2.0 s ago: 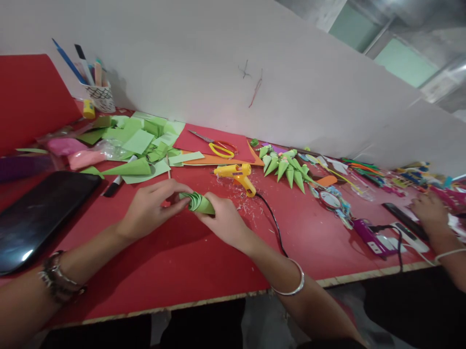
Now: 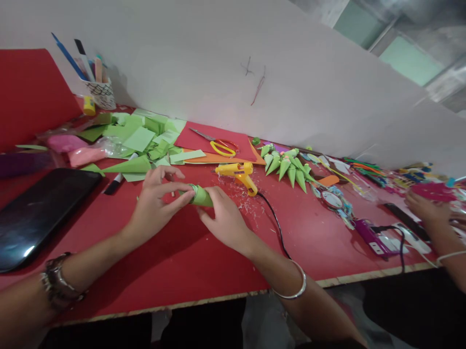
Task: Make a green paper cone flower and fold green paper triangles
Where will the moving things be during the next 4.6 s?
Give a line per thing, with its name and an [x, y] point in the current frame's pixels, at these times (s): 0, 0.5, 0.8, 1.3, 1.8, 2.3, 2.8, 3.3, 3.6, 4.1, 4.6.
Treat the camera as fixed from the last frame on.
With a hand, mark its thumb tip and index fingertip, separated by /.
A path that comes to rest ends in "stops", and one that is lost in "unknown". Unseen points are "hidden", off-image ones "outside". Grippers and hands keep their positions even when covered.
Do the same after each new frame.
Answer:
green paper cone flower: [202, 197] [201, 196] [205, 200] [204, 206] [208, 212] [209, 213] [208, 216] [204, 209] [207, 214] [191, 221] [188, 215]
left hand: [191, 190]/[193, 193] [191, 189]/[193, 191] [196, 200]/[199, 202] [196, 206]/[198, 198] [202, 219]/[204, 214] [201, 216]/[203, 213] [200, 217]/[204, 215] [201, 214]/[204, 191] [199, 215]/[208, 192] [209, 221]/[210, 189] [208, 218]/[205, 192]
right hand: [200, 208]/[199, 197] [201, 207]/[199, 196] [197, 210]/[198, 202] [193, 214]/[201, 213] [193, 221]/[201, 221] [194, 221]/[208, 221] [193, 225]/[208, 223] [197, 215]/[193, 207] [199, 211]/[197, 211] [192, 227]/[183, 218] [190, 223]/[188, 221]

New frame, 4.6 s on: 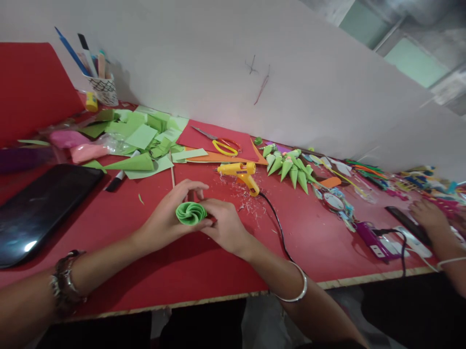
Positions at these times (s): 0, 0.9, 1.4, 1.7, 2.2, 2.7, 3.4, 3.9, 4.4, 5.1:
green paper cone flower: [191, 214] [187, 197] [187, 190] [187, 191] [191, 187] [191, 186] [191, 188] [192, 199] [198, 217] [189, 207]
left hand: [210, 218]/[208, 191] [205, 209]/[200, 208] [199, 191]/[203, 198] [198, 191]/[199, 196] [194, 191]/[193, 195] [189, 189]/[192, 189] [200, 198]/[204, 189] [201, 212]/[205, 200] [202, 219]/[211, 207] [178, 175]/[181, 161]
right hand: [192, 222]/[190, 220] [186, 228]/[187, 224] [186, 220]/[186, 217] [186, 220]/[187, 219] [186, 215]/[182, 220] [187, 215]/[185, 222] [186, 214]/[187, 219] [192, 213]/[183, 216] [198, 215]/[191, 209] [197, 200]/[199, 224]

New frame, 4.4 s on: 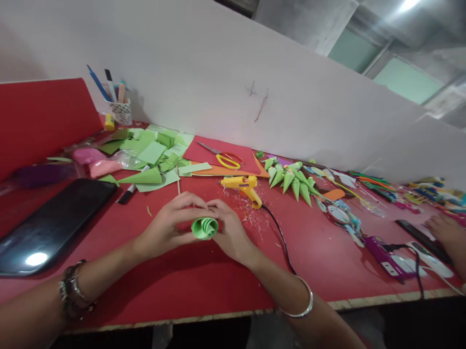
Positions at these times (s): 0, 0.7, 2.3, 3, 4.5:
green paper cone flower: [205, 228] [197, 219] stops
plastic bag of light pink clay: [106, 168] [106, 168] [115, 157] [195, 207] [198, 217]
left hand: [207, 231]/[216, 219] [186, 188]/[188, 175] [132, 158]/[124, 156] [197, 210]/[201, 200] [198, 221]/[207, 205]
right hand: [203, 227]/[196, 221] [203, 213]/[204, 236] [202, 217]/[202, 231] [207, 214]/[202, 212] [198, 224]/[198, 219]

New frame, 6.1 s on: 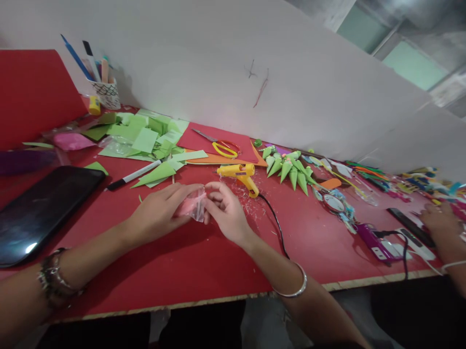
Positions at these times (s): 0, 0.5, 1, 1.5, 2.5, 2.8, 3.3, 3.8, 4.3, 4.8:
green paper cone flower: [207, 200] [207, 200] [207, 200] [201, 205] [193, 201] [192, 201] stops
plastic bag of light pink clay: [191, 207] [189, 204] [175, 187] [164, 185] stops
small pink clay ball: [216, 187] [217, 188] hidden hidden [214, 185] [213, 187] [209, 191] [205, 193] [205, 189] [206, 194]
left hand: [188, 209]/[201, 189] [188, 209]/[199, 187] [179, 192]/[181, 168] [199, 215]/[206, 197] [191, 210]/[196, 197] [188, 210]/[196, 193] [186, 210]/[200, 191] [189, 208]/[200, 191] [194, 206]/[200, 196] [195, 207]/[201, 197]
right hand: [202, 199]/[205, 194] [216, 189]/[214, 186] [227, 182]/[221, 193] [215, 190]/[208, 182] [217, 188]/[212, 186] [214, 189]/[214, 183] [210, 193]/[207, 189] [207, 197]/[204, 192] [209, 198]/[205, 183] [205, 203]/[202, 185]

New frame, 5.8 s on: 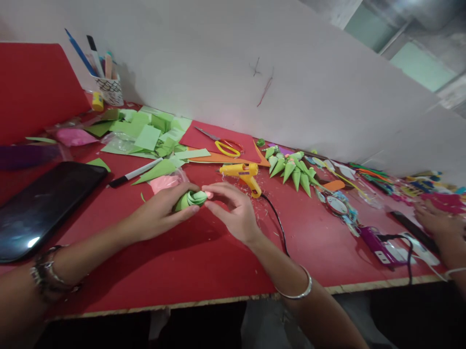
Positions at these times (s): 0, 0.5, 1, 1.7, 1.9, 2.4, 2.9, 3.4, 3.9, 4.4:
green paper cone flower: [192, 200] [192, 200] [192, 200] [192, 201] [193, 201] [187, 198] [200, 199] [208, 202] [206, 209] [188, 222]
plastic bag of light pink clay: [167, 182] [167, 182] [167, 182] [167, 182] [167, 182] [167, 182] [167, 182] [167, 182] [169, 182] [191, 198]
small pink clay ball: [209, 195] [218, 192] [211, 196] [208, 195] [209, 195] [205, 181] [215, 180] [224, 189] [205, 182] hidden
left hand: [199, 205]/[203, 196] [198, 205]/[200, 195] [198, 206]/[201, 197] [196, 204]/[203, 199] [197, 203]/[204, 200] [189, 181]/[201, 199] [202, 209]/[208, 187] [203, 221]/[195, 225] [176, 184]/[166, 161] [192, 203]/[200, 186]
right hand: [207, 203]/[203, 189] [215, 196]/[211, 188] [210, 200]/[206, 194] [209, 199]/[202, 193] [208, 202]/[202, 188] [201, 210]/[208, 172] [201, 205]/[203, 185] [198, 213]/[200, 193] [202, 203]/[217, 175] [210, 199]/[201, 196]

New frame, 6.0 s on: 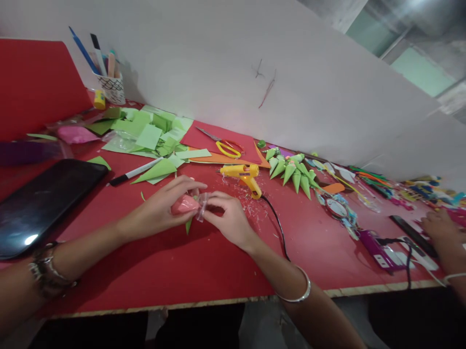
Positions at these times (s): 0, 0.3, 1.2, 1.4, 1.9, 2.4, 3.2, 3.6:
green paper cone flower: [189, 225] [189, 225] [189, 225] [189, 225] [189, 204] [194, 192] [195, 197] [194, 197]
plastic bag of light pink clay: [189, 205] [194, 203] [157, 163] [164, 177] [162, 179] stops
small pink clay ball: hidden hidden [190, 180] [190, 180] [194, 182] [205, 176] [212, 186] [212, 188]
left hand: [197, 207]/[206, 188] [197, 209]/[204, 188] [165, 169]/[164, 151] [170, 177]/[159, 149] [197, 203]/[191, 187] [196, 200]/[192, 189] [196, 203]/[199, 189] [195, 205]/[200, 189]
right hand: [200, 211]/[197, 212] [205, 205]/[203, 209] [211, 194]/[214, 201] [215, 190]/[214, 207] [208, 199]/[201, 198] [215, 191]/[213, 193] [214, 196]/[207, 191] [213, 198]/[205, 198]

